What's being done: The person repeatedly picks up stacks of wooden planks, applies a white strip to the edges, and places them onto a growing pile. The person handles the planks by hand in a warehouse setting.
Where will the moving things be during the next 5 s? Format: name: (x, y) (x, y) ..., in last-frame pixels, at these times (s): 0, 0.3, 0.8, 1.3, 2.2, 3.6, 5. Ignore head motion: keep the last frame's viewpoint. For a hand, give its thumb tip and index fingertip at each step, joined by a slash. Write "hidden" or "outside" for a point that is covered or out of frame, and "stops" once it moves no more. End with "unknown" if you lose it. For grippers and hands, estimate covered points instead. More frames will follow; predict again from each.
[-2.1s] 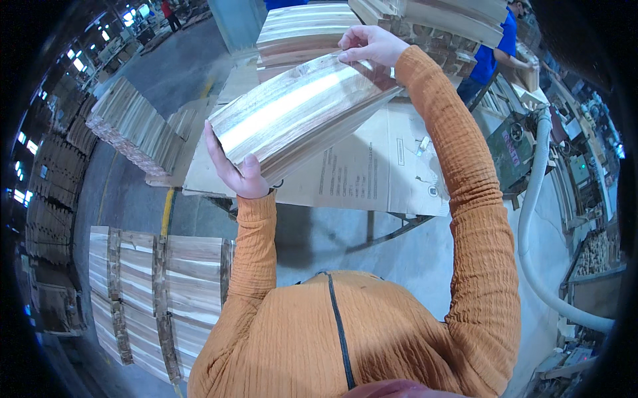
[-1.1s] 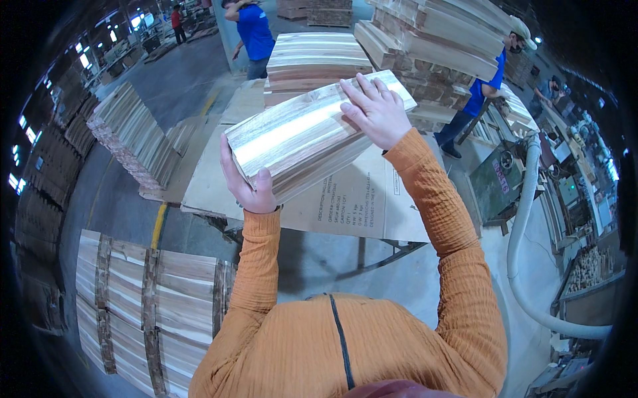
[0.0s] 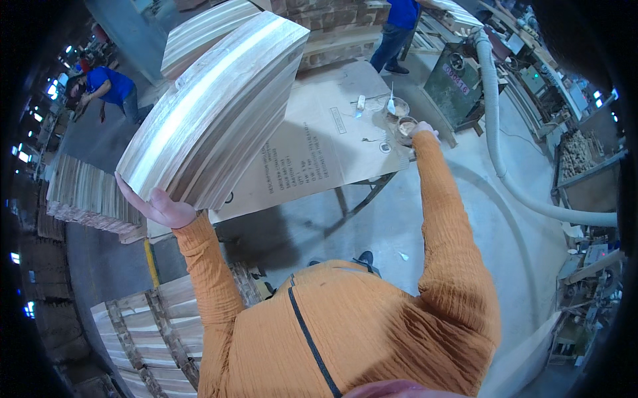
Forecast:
stack of striped wooden panels: (219, 119) (207, 125) (201, 131) (202, 126) (197, 123) (222, 136) (208, 109)
small white glue bottle with nozzle: (404, 257) (404, 257) (404, 257) (404, 257) (404, 257) (404, 257) (448, 196)
left hand: (148, 191)/(119, 172) (152, 194)/(117, 182) (169, 187)/(129, 174) (177, 173)/(130, 169) (163, 178)/(124, 169) (255, 237)/(246, 237) (116, 166)/(104, 157)
right hand: (412, 133)/(418, 128) (407, 125)/(411, 122) (222, 53)/(223, 50) (222, 80)/(217, 55) (211, 85)/(222, 51) (404, 262)/(404, 261) (444, 198)/(444, 198)

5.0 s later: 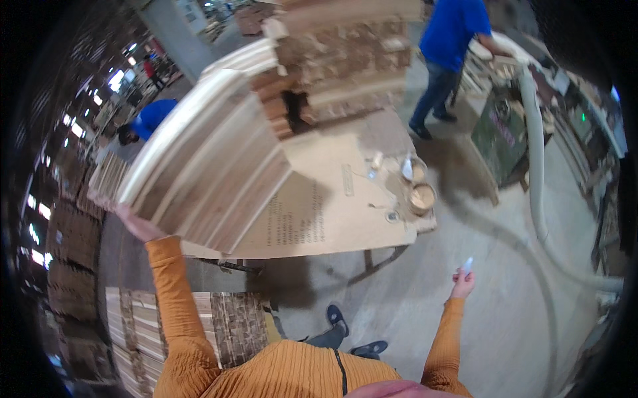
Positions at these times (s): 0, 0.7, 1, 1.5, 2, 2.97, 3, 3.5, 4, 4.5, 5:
stack of striped wooden panels: (207, 164) (175, 179) (175, 178) (179, 178) (171, 185) (175, 183) (175, 184) (190, 179) (177, 182) (175, 184) (169, 188)
small white glue bottle with nozzle: (467, 267) (234, 67) (217, 71) (218, 63) (189, 80) (196, 97) (199, 92) (195, 99) (179, 116) (174, 123) (173, 122)
left hand: (125, 207)/(119, 195) (141, 226)/(126, 212) (144, 232)/(128, 217) (141, 229)/(127, 215) (136, 219)/(121, 211) (141, 224)/(126, 211) (141, 224)/(126, 211) unknown
right hand: (462, 268)/(462, 268) (229, 66)/(229, 67) (208, 68)/(212, 71) (212, 60)/(216, 62) (181, 85)/(181, 87) (190, 103)/(193, 100) (191, 100)/(194, 97) (189, 104)/(193, 101) (176, 123)/(175, 106) (170, 129)/(170, 117) (169, 130)/(169, 124)

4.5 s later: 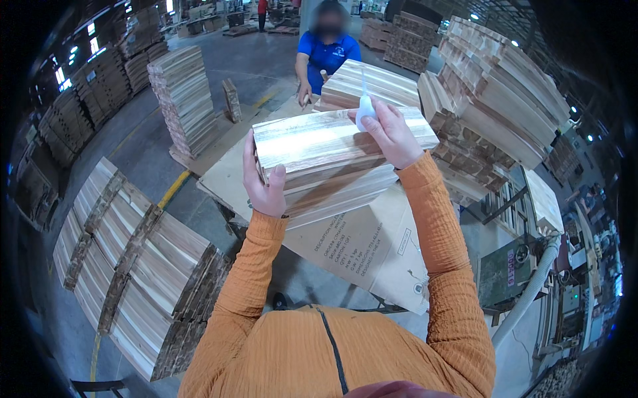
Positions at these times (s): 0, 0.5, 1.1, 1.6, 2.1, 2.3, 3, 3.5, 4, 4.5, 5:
small white glue bottle with nozzle: (365, 110) (367, 110) (410, 100) (422, 107) (391, 119) (406, 110) (421, 116) (419, 116) (403, 114) stops
right hand: (369, 116)/(364, 102) (369, 116)/(362, 107) (409, 106)/(403, 98) (429, 100)/(423, 103) (397, 116)/(395, 115) (417, 107)/(408, 109) (426, 106)/(421, 111) (423, 106)/(419, 112) (409, 108)/(406, 112) stops

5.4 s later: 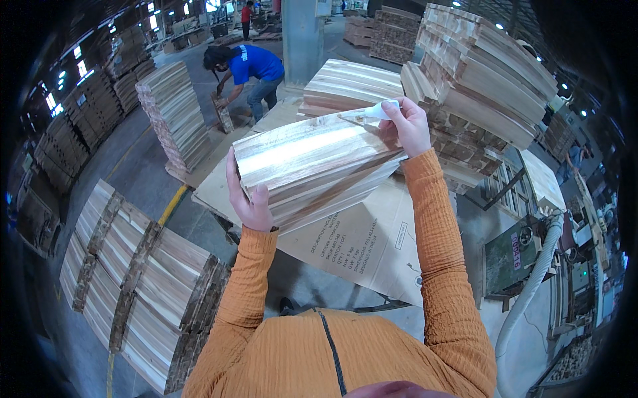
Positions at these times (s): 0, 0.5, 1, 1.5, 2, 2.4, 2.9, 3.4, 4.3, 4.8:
stack of striped wooden panels: (319, 165) (321, 164) (321, 163) (321, 163) (324, 164) (326, 162) (343, 183) (334, 177) (339, 203) (325, 224)
small white glue bottle with nozzle: (382, 110) (391, 106) (400, 112) (400, 112) (418, 104) (442, 146) (457, 261) (460, 272) (452, 274) (448, 275)
left hand: (258, 183)/(235, 150) (259, 182)/(233, 149) (260, 184)/(234, 150) (262, 186)/(234, 151) (261, 178)/(234, 147) (259, 169)/(233, 139) (256, 209)/(236, 166) (233, 189)/(230, 146) (255, 251)/(228, 190) (229, 246)/(224, 206)
right hand: (386, 104)/(383, 107) (397, 98)/(393, 104) (402, 102)/(402, 109) (403, 103)/(403, 109) (426, 102)/(421, 101) (445, 152)/(441, 147) (452, 264)/(453, 262) (455, 273)/(457, 277) (442, 222)/(435, 216) (404, 206)/(391, 204)

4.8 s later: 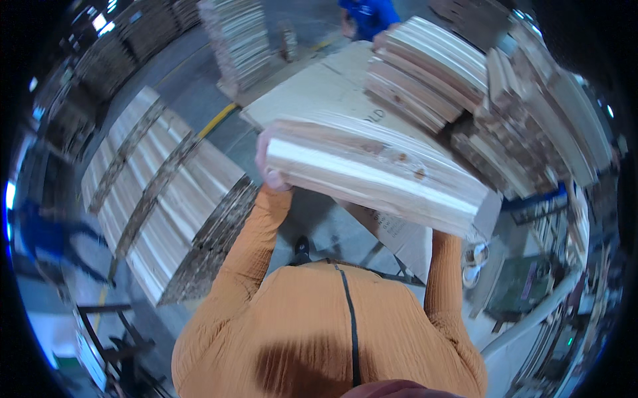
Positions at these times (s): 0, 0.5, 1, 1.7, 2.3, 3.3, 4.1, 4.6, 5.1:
stack of striped wooden panels: (379, 174) (350, 170) (333, 175) (239, 183) (112, 220) (94, 200) (109, 190) stops
left hand: (274, 167)/(278, 125) (248, 158)/(275, 151) (298, 222)/(295, 217) (204, 212)/(205, 204) (121, 268)/(127, 261) (104, 253)/(110, 248) (173, 222)/(175, 218) (261, 204)/(260, 203) (330, 244)/(329, 242)
right hand: (457, 187)/(445, 179) (427, 175)/(414, 172) (404, 190)/(389, 186) (324, 193)/(320, 191) (161, 199)/(180, 192) (131, 202)/(139, 208) (270, 234)/(280, 242) (359, 294)/(357, 296) (481, 269)/(482, 270)

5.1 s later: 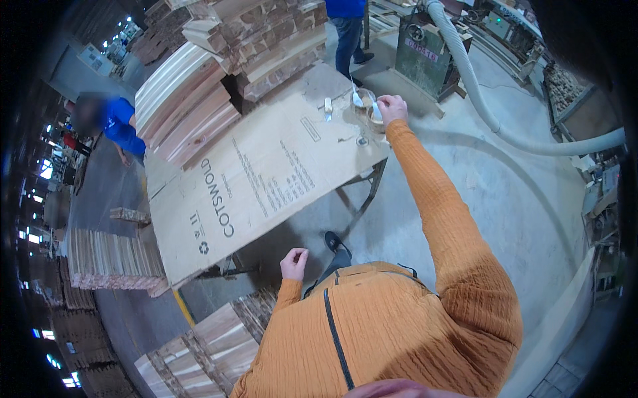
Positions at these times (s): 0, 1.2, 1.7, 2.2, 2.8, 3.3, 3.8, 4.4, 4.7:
small white glue bottle with nozzle: (377, 111) (394, 167) (376, 168) (379, 181) (398, 181) (395, 137) (366, 120) stops
left hand: (307, 250)/(306, 250) (367, 161)/(364, 146) (362, 161)/(365, 146) (364, 179)/(368, 156) (364, 194)/(366, 158) (355, 196)/(349, 173) (348, 197)/(343, 182) (276, 185)/(274, 178) (179, 180)/(185, 177)
right hand: (378, 101)/(379, 101) (393, 162)/(390, 164) (370, 162)/(367, 165) (370, 164)/(365, 164) (393, 166)/(390, 167) (393, 122)/(391, 122) (368, 104)/(366, 106) (377, 117)/(375, 124) (325, 116)/(323, 122)

